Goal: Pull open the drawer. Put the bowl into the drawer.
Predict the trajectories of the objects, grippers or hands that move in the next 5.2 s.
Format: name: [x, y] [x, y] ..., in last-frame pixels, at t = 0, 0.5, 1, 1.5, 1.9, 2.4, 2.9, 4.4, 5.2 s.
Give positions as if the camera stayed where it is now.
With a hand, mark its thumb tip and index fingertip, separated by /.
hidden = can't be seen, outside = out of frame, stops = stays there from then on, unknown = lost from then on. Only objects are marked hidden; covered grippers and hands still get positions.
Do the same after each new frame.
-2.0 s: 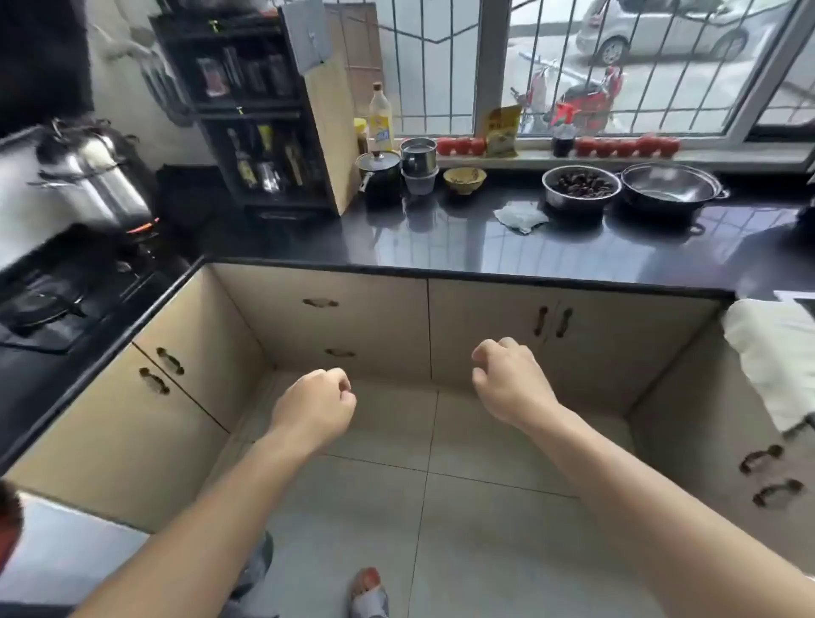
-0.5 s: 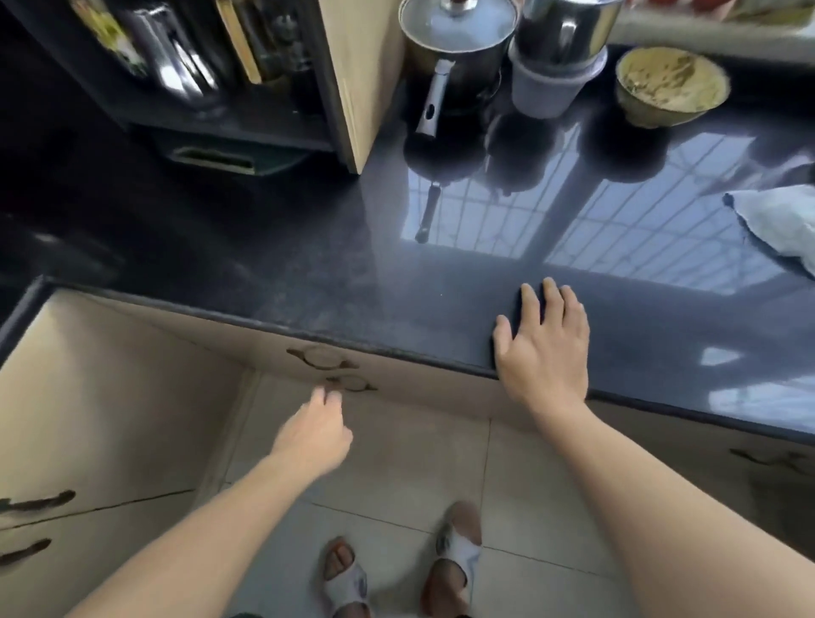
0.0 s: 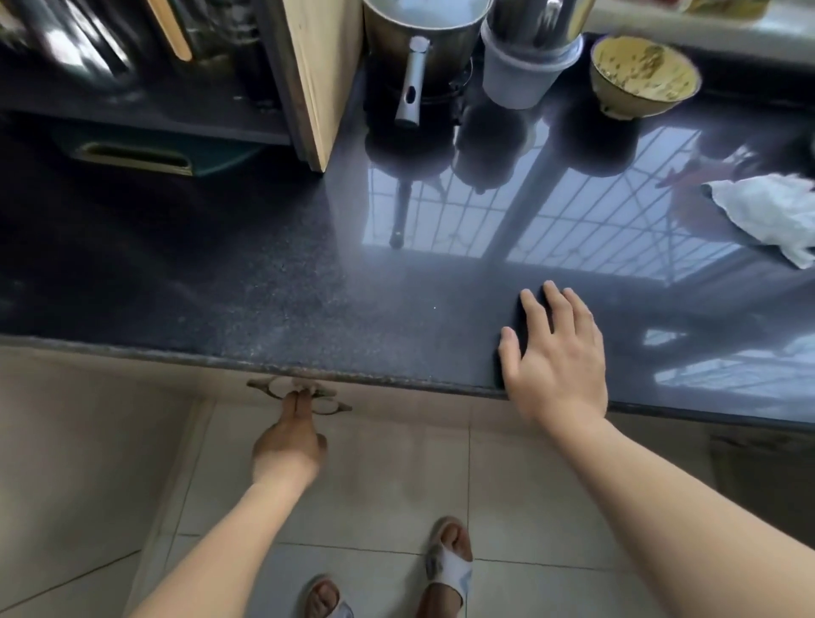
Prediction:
beige drawer with wire dish rack: [290, 386] [275, 410] [266, 496] [229, 543] [219, 584] [208, 602] [247, 340] stops
left hand: [314, 435]/[302, 389] [311, 480]/[297, 425] outside/[237, 583] outside outside outside outside outside unknown
right hand: [511, 329]/[532, 295] [512, 334]/[532, 302] [513, 330]/[532, 296] outside outside outside outside unknown

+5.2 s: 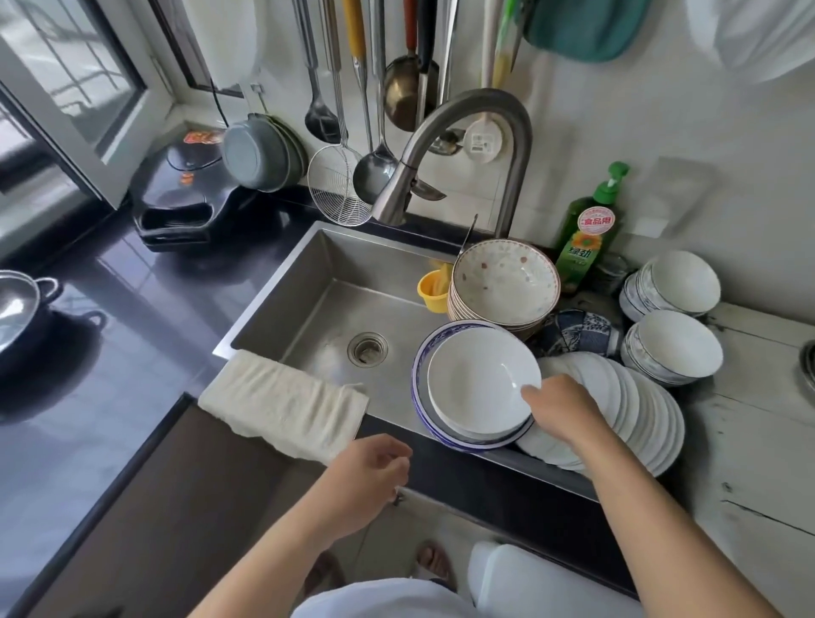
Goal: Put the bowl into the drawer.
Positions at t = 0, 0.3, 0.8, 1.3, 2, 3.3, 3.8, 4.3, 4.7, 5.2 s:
plain white bowl: [484, 380] [469, 371] [289, 461] [310, 477] outside hidden outside outside hidden hidden
plain white bowl: hidden hidden [467, 386] [480, 386] [193, 567] hidden outside hidden outside hidden
left hand: [402, 461]/[416, 455] [392, 416]/[394, 402] [268, 482]/[268, 463] [284, 490]/[279, 477] outside unknown
right hand: [529, 386]/[537, 407] [520, 385]/[534, 421] [495, 383]/[512, 397] [529, 387]/[536, 402] [306, 496]/[305, 496] outside outside outside outside outside

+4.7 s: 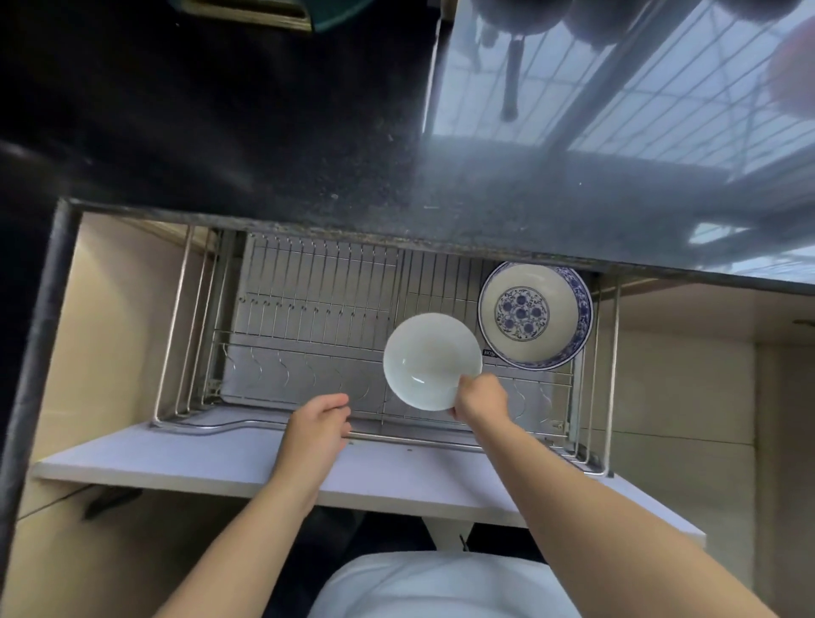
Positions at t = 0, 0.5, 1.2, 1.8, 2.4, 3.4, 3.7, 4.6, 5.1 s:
left hand: [338, 411]/[348, 396] [360, 408]/[383, 402] outside outside outside outside outside outside outside
right hand: [459, 392]/[455, 398] [478, 384]/[481, 403] outside outside outside outside outside outside outside

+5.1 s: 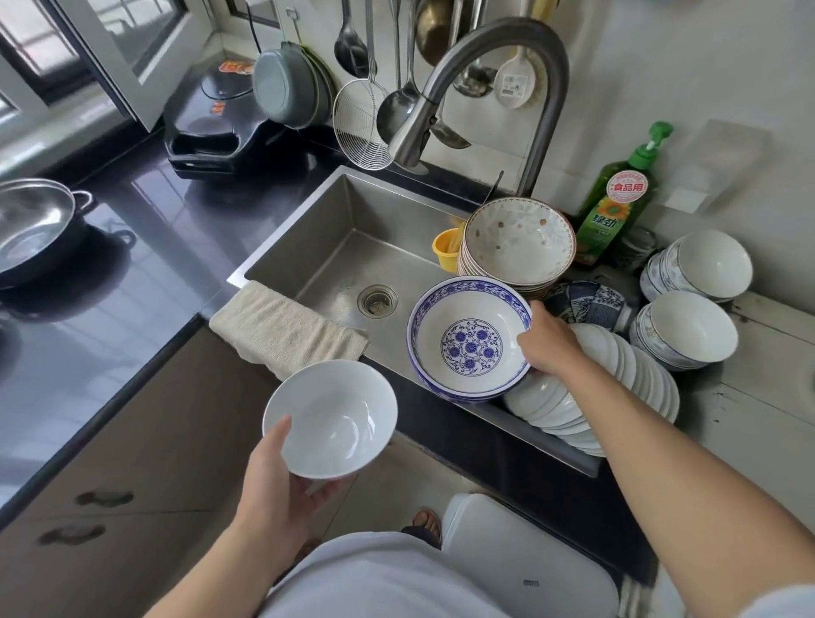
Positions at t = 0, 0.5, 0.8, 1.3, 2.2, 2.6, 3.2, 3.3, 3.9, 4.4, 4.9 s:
plain white bowl: [330, 419] [326, 418] [315, 408] [215, 515] outside outside outside outside outside outside outside
large blue-and-white patterned bowl: [471, 338] [473, 331] [468, 310] [329, 356] outside outside outside outside outside outside outside
left hand: [295, 417]/[305, 410] [291, 416]/[305, 408] [264, 407]/[283, 399] [133, 561]/[161, 536] unknown
right hand: [529, 334]/[526, 320] [529, 322]/[522, 308] [528, 312]/[526, 298] [378, 378]/[379, 357] outside outside outside outside outside outside outside

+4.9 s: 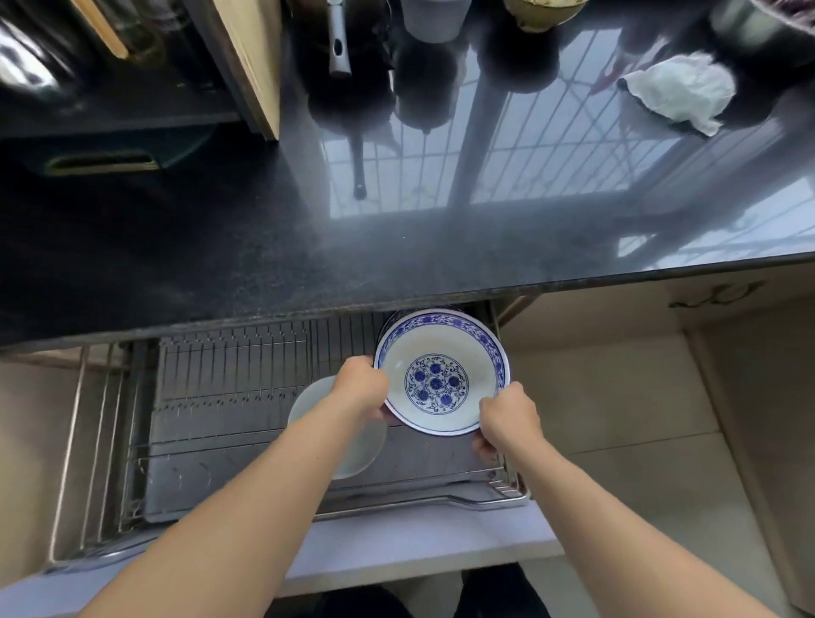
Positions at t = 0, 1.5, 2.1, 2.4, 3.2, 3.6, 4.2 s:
large blue-and-white patterned bowl: [441, 372] [440, 350] stops
left hand: [378, 387]/[394, 377] [734, 382]/[771, 408] outside outside outside outside outside
right hand: [495, 407]/[496, 403] outside unknown

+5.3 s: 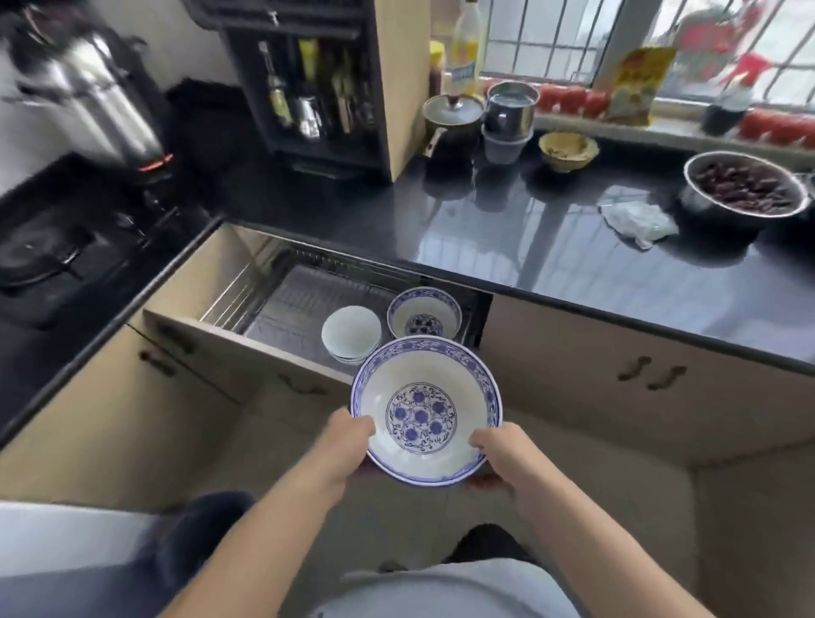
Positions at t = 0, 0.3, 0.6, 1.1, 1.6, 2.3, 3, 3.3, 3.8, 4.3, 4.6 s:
plain white bowl: [352, 333] [352, 333] [352, 333] [352, 333] [352, 333] [352, 333] [352, 333] [351, 334] [347, 312] [425, 310] [426, 310]
large blue-and-white patterned bowl: [425, 410] [397, 358] [388, 313] [403, 309] [418, 299] [418, 303] [403, 293] stops
left hand: [369, 440]/[384, 432] [353, 372]/[365, 373] [350, 330]/[358, 326] [360, 298]/[370, 312] [292, 333]/[294, 343] [293, 336]/[294, 345] [312, 324]/[310, 333] [330, 330]/[325, 342] [320, 305]/[310, 316] [328, 324]/[320, 330] [330, 329]/[321, 342]
right hand: [476, 448]/[467, 450] [436, 382]/[431, 385] [421, 335]/[417, 344] [439, 339]/[432, 346] [438, 323]/[430, 325] [436, 335]/[430, 337] [380, 342]/[376, 352] [367, 332]/[371, 351] [368, 320]/[371, 330] [441, 319]/[447, 321] [438, 326]/[449, 323]

